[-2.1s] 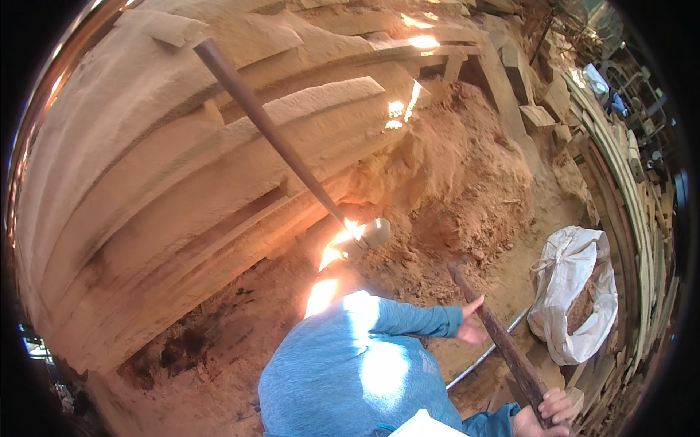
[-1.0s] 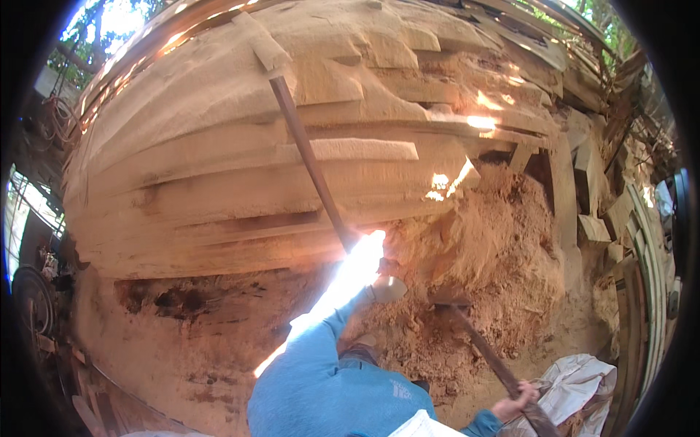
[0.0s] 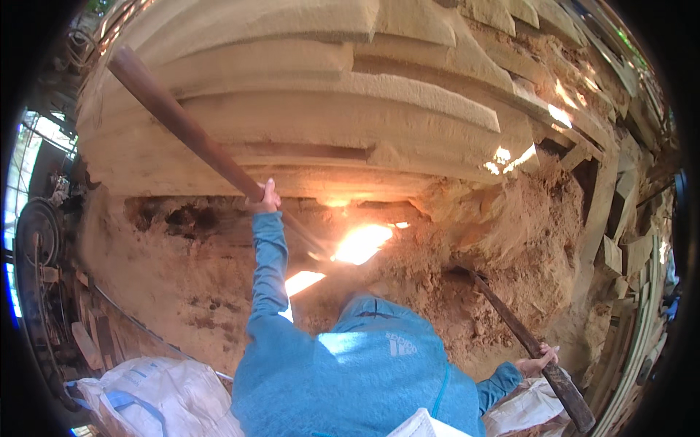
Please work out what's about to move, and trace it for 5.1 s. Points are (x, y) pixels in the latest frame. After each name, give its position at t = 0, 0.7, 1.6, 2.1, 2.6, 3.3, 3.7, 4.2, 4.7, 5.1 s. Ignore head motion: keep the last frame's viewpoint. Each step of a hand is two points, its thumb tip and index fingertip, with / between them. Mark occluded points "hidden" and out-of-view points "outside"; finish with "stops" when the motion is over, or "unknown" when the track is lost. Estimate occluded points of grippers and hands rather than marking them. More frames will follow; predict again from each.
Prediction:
long wooden-handled hoe: (512, 323) (506, 329) (440, 304) (395, 234) (409, 232) (542, 324) (446, 275) (422, 227) (409, 225) (457, 254)
metal scoop shovel with brown handle: (249, 188) (244, 156) (234, 151) stops
left hand: (272, 181)/(268, 192) (263, 159)/(256, 158) (427, 261)/(428, 275) (380, 195)/(373, 205) (395, 196)/(390, 206) (550, 301)/(542, 303) (453, 259)/(451, 264) (403, 191)/(397, 199) (368, 174)/(364, 182) (443, 217)/(441, 222)
right hand: (556, 350)/(549, 354) (545, 364)/(539, 369) (587, 412)/(571, 414) (572, 340)/(560, 351) (573, 350)/(561, 361) unknown

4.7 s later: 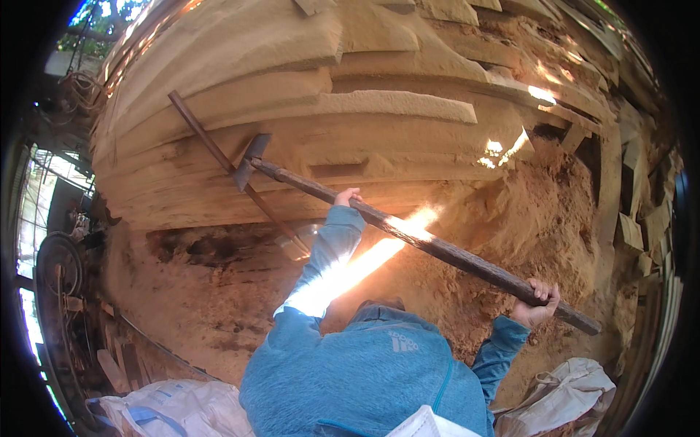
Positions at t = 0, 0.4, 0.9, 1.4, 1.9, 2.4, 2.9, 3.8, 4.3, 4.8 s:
long wooden-handled hoe: (394, 226) (445, 249) (558, 317) (517, 309) (578, 312) (483, 300) (454, 251) (501, 279) (474, 300) (459, 248)
left hand: (355, 185)/(351, 193) (430, 216)/(429, 221) (551, 271)/(543, 274) (505, 263)/(497, 268) (581, 275)/(576, 278) (503, 289)/(498, 294) (453, 228)/(450, 235) (515, 264)/(512, 270) (500, 294)/(495, 301) (465, 231)/(462, 236)
right hand: (559, 287)/(551, 299) (605, 347)/(594, 359) outside (575, 410)/(567, 416) outside (545, 405)/(539, 404) (537, 339)/(534, 340) (513, 403)/(511, 402) (507, 410)/(505, 409) (522, 351)/(519, 349)

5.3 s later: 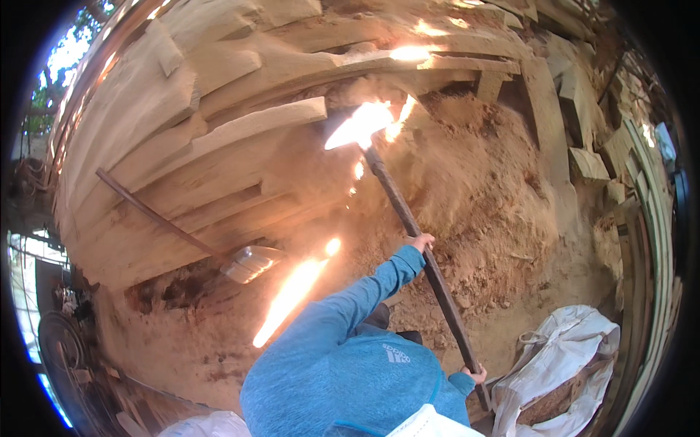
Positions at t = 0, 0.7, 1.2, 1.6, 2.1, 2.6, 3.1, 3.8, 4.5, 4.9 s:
long wooden-handled hoe: (423, 251) (375, 271) (330, 223) (389, 234) (438, 256) (305, 266) (274, 243) (350, 235) (402, 279) (330, 249)
left hand: (430, 236)/(429, 242) (385, 264)/(385, 270) (322, 206)/(323, 209) (392, 220)/(391, 225) (450, 270)/(448, 277) (298, 252)/(303, 257) (238, 219)/(239, 226) (351, 218)/(349, 224) (411, 269)/(413, 279) (311, 226)/(312, 232)
right hand: (484, 369)/(482, 366) (476, 361)/(473, 360) (464, 288)/(460, 287) (496, 326)/(492, 326) (502, 375)/(500, 373) (437, 295)/(432, 297) (374, 264)/(371, 265) (457, 305)/(455, 306) (484, 374)/(480, 373) (463, 303)/(459, 304)

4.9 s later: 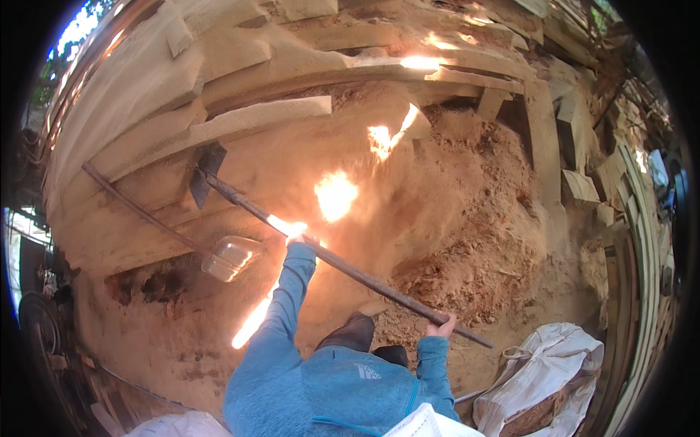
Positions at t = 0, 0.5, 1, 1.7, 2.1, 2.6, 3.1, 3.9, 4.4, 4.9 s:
long wooden-handled hoe: (322, 252) (426, 255) (459, 257) (441, 247) (473, 240) (489, 258) (473, 272) (487, 264) (482, 269) (428, 254)
left hand: (303, 227)/(304, 233) (427, 227)/(424, 233) (479, 248)/(472, 262) (454, 226)/(449, 239) (476, 204)/(472, 213) (504, 243)/(497, 252) (483, 244)/(478, 251) (494, 229)/(487, 234) (492, 248)/(486, 253) (433, 228)/(427, 232)
right hand: (452, 315)/(448, 316) (487, 363)/(484, 362) (493, 409)/(492, 405) (504, 374)/(501, 374) (517, 380)/(515, 379) (502, 418)/(501, 414) (490, 424)/(489, 420) (509, 431)/(505, 429) outside (481, 391)/(476, 393)

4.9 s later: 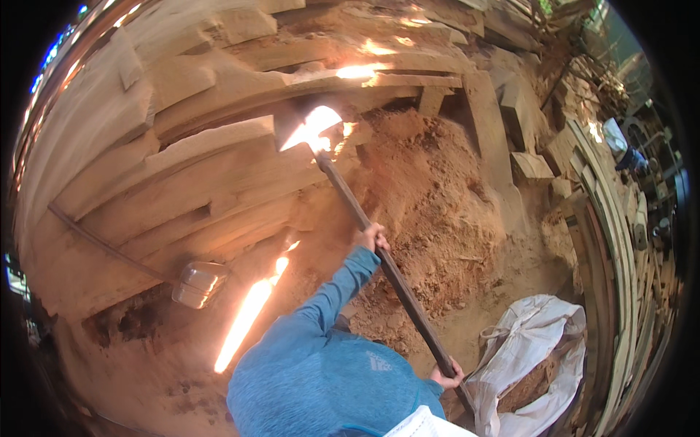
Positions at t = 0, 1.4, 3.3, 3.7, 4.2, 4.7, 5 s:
long wooden-handled hoe: (382, 252) (384, 246) (330, 294) (317, 262) (283, 282) (323, 257) (413, 264)
left hand: (382, 227)/(377, 232) (388, 253)/(378, 258) (333, 302)/(334, 309) (310, 252)/(315, 262) (237, 248)/(243, 256) (314, 232)/(312, 239) (404, 231)/(399, 239)
right hand: (463, 373)/(459, 375) (508, 375)/(502, 379) (556, 329)/(549, 337) (542, 341)/(539, 345) (454, 310)/(453, 315) (526, 325)/(523, 332) (565, 377)/(558, 386)

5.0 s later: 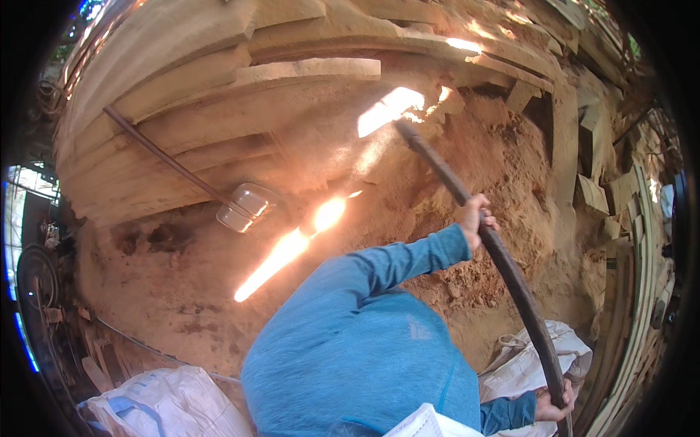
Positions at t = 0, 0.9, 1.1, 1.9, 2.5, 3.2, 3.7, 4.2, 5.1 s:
long wooden-handled hoe: (487, 234) (414, 214) (449, 225) (457, 241) (516, 258) (527, 271) (513, 242) (555, 274) (573, 120)
left hand: (488, 200)/(481, 206) (411, 188)/(404, 193) (454, 202)/(447, 205) (468, 214)/(458, 216) (520, 225)/(513, 224) (532, 221)/(524, 217) (520, 202)/(515, 203) (564, 243)/(557, 243) (544, 71)/(540, 70)
right hand: (574, 397)/(565, 404) (550, 337)/(544, 344) (554, 367)/(547, 374) (531, 399)/(523, 405) (535, 436)/outside outside (512, 415)/(501, 416) outside (626, 324)/(614, 331)

